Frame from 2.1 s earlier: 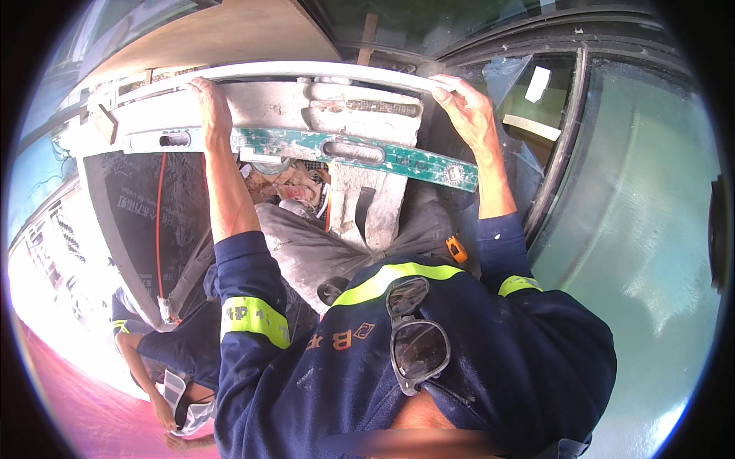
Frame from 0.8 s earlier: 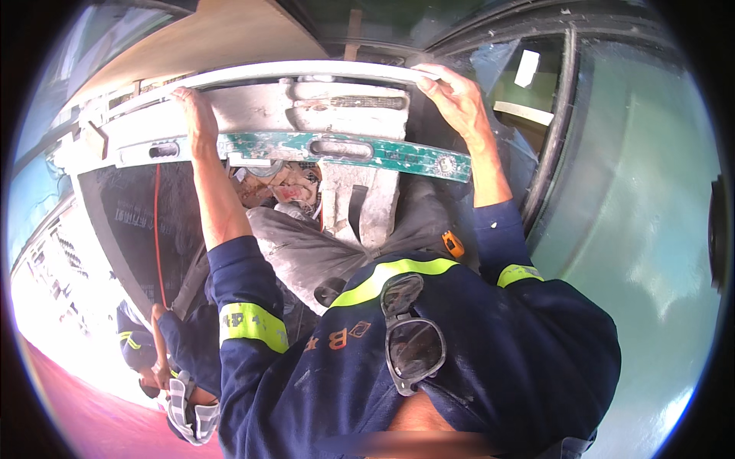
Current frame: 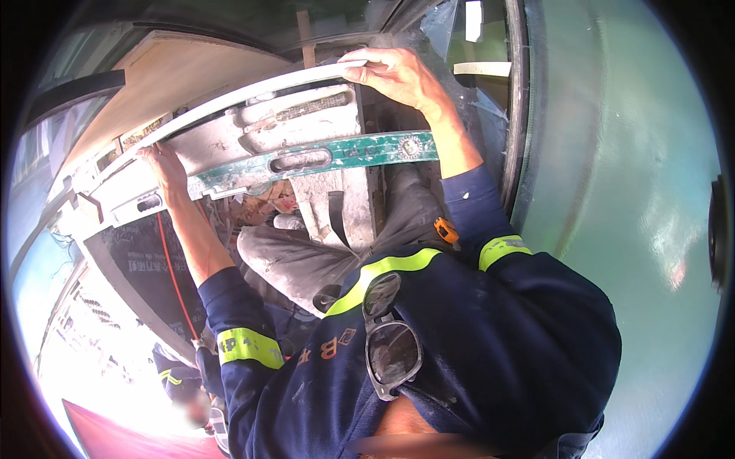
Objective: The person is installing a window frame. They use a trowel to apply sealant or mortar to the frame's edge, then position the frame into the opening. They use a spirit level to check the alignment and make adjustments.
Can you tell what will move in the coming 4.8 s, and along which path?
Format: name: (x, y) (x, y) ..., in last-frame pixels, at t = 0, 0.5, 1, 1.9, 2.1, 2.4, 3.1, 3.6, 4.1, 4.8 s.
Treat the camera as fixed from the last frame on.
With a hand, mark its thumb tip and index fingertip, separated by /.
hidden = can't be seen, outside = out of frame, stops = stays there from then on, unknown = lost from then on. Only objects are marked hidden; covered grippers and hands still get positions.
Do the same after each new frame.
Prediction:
long grey stone slab: (224, 101) (221, 102) (187, 122) (152, 141) (143, 150) (164, 136) (166, 129) (165, 126) (162, 133) (162, 138)
dusty hammer: (285, 114) (285, 114) (285, 114) (285, 114) (285, 114) (274, 116) (355, 190) (355, 208) stops
left hand: (137, 149)/(145, 135) (139, 148)/(147, 134) (146, 151)/(150, 147) (200, 128)/(183, 137) (261, 130)/(232, 112) (240, 141)/(228, 123) (336, 196)/(322, 187) (337, 202)/(316, 192) (234, 278)/(221, 280) (238, 340)/(237, 354)
right hand: (346, 77)/(345, 62) (351, 74)/(348, 61) (316, 82)/(306, 64) (231, 109)/(227, 95) (223, 111)/(222, 93) (222, 111)/(222, 89) (225, 97)/(224, 77) (224, 95)/(226, 73) (218, 106)/(218, 84) (225, 108)/(227, 81)

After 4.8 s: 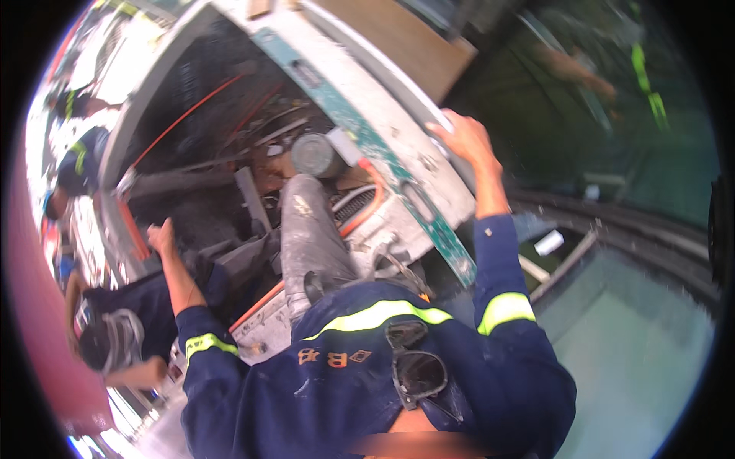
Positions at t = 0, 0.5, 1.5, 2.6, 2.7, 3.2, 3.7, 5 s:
left hand: (169, 218)/(152, 224) (155, 231)/(143, 241) (143, 240)/(135, 251) (130, 257)/(135, 249) (129, 258)/(134, 249) (130, 254)/(135, 248) stops

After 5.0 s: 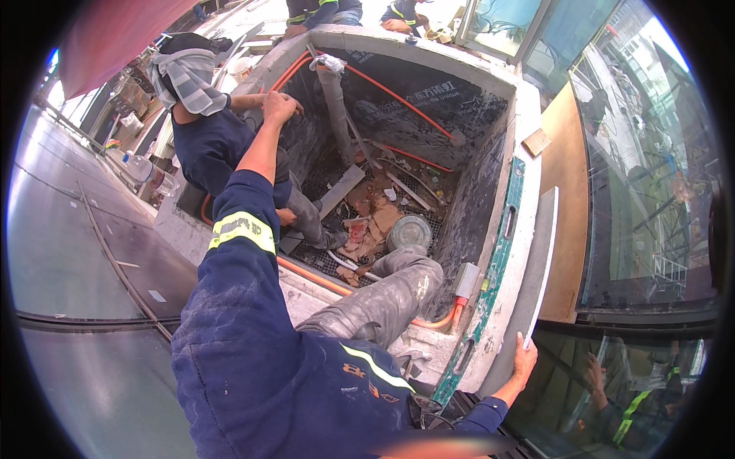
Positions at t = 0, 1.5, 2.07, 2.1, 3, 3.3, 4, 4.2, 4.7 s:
left hand: (291, 102)/(298, 106) (288, 82)/(273, 78) (301, 84)/(282, 77) (301, 84)/(281, 77) (371, 157)/(381, 147) (504, 274)/(512, 266) (508, 291)/(512, 281) stops

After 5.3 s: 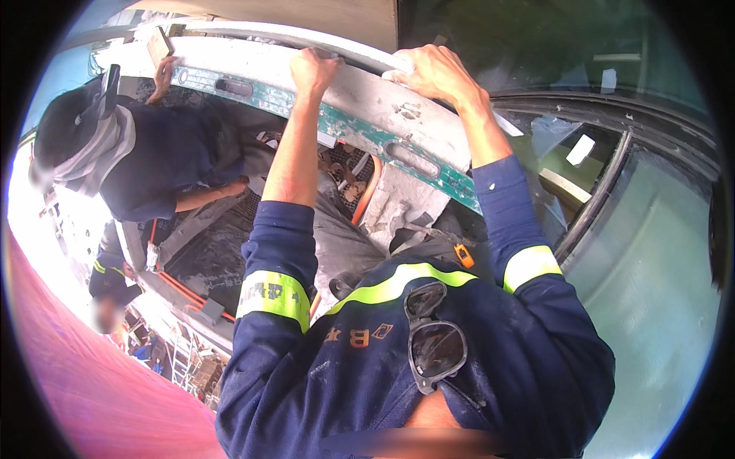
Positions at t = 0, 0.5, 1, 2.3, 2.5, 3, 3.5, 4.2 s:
green spirit level: (327, 118) (327, 118) (327, 118) (327, 118) (327, 118) (327, 118) (327, 118) (329, 146)
long grey stone slab: (316, 39) (317, 39) (317, 40) (315, 40) (310, 40) (321, 45) (346, 67) (334, 94)
left hand: (341, 61)/(326, 57) (339, 60)/(325, 56) (338, 57)/(325, 56) (338, 60)/(329, 56) (334, 64)/(322, 57) (335, 62)/(319, 59) (325, 50)/(293, 57) (300, 108)/(253, 126)
right hand: (391, 78)/(400, 64) (399, 71)/(394, 60) (395, 73)/(390, 59) (394, 75)/(388, 60) (390, 76)/(386, 61) (373, 72)/(380, 64) (424, 82)/(414, 95) (443, 112)/(439, 117)

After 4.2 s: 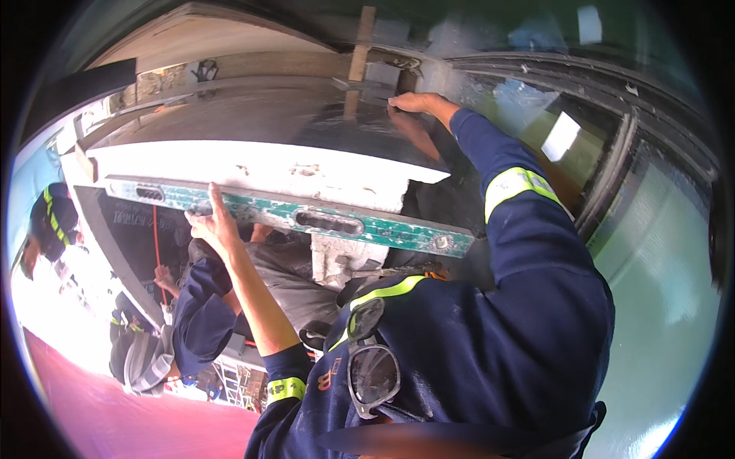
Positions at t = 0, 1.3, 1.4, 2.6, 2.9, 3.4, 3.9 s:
green spirit level: (258, 208) (230, 257) (203, 249) (45, 226) (56, 132) hidden (168, 17)
long grey stone slab: (264, 120) (232, 100) (218, 105) (231, 131) stops
left hand: (214, 185)/(186, 213) (141, 246)/(148, 226) (120, 236)/(127, 224) (57, 250)/(39, 206) (174, 114)/(164, 73) (236, 68)/(226, 47) (218, 100)/(196, 75)
right hand: (385, 101)/(386, 104) (379, 91)/(386, 98) (382, 89)/(390, 89) (283, 79)/(247, 28) (130, 158)/(104, 51) (210, 60)/(208, 20) (228, 95)/(225, 44)

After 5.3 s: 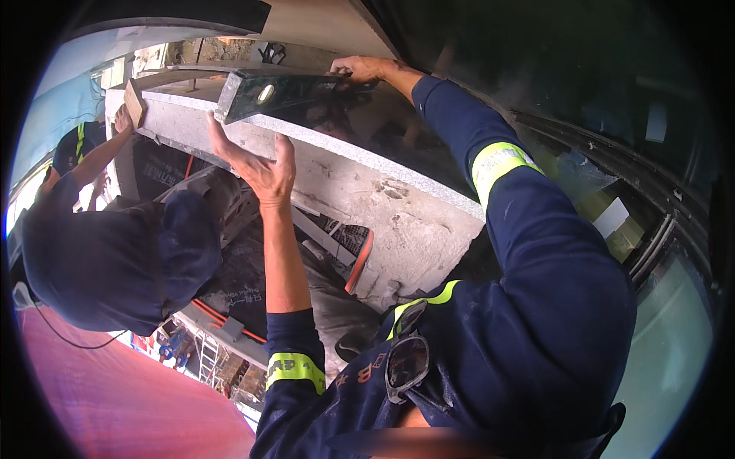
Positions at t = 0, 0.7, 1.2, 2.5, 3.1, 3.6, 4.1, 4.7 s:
green spirit level: (293, 94) (285, 89) (290, 89) (305, 87) (338, 82) (348, 70) (388, 39) (335, 32)
long grey stone slab: (327, 124) (316, 122) (315, 124) (326, 121) (340, 112) (343, 101) (341, 99) (310, 133)
left hand: (283, 133)/(221, 114) (260, 93)/(258, 81) (257, 101)/(257, 89) (271, 102)/(258, 81) (272, 127)/(250, 117) (310, 130)/(299, 122) (313, 120)/(303, 112) (317, 107)/(309, 101)
right hand: (338, 93)/(330, 78) (330, 70)/(333, 69) (335, 71)/(332, 78) (351, 86)/(343, 81) (353, 82)/(349, 78) (350, 85)/(345, 80) (378, 87)/(366, 72) (357, 110)/(384, 87)

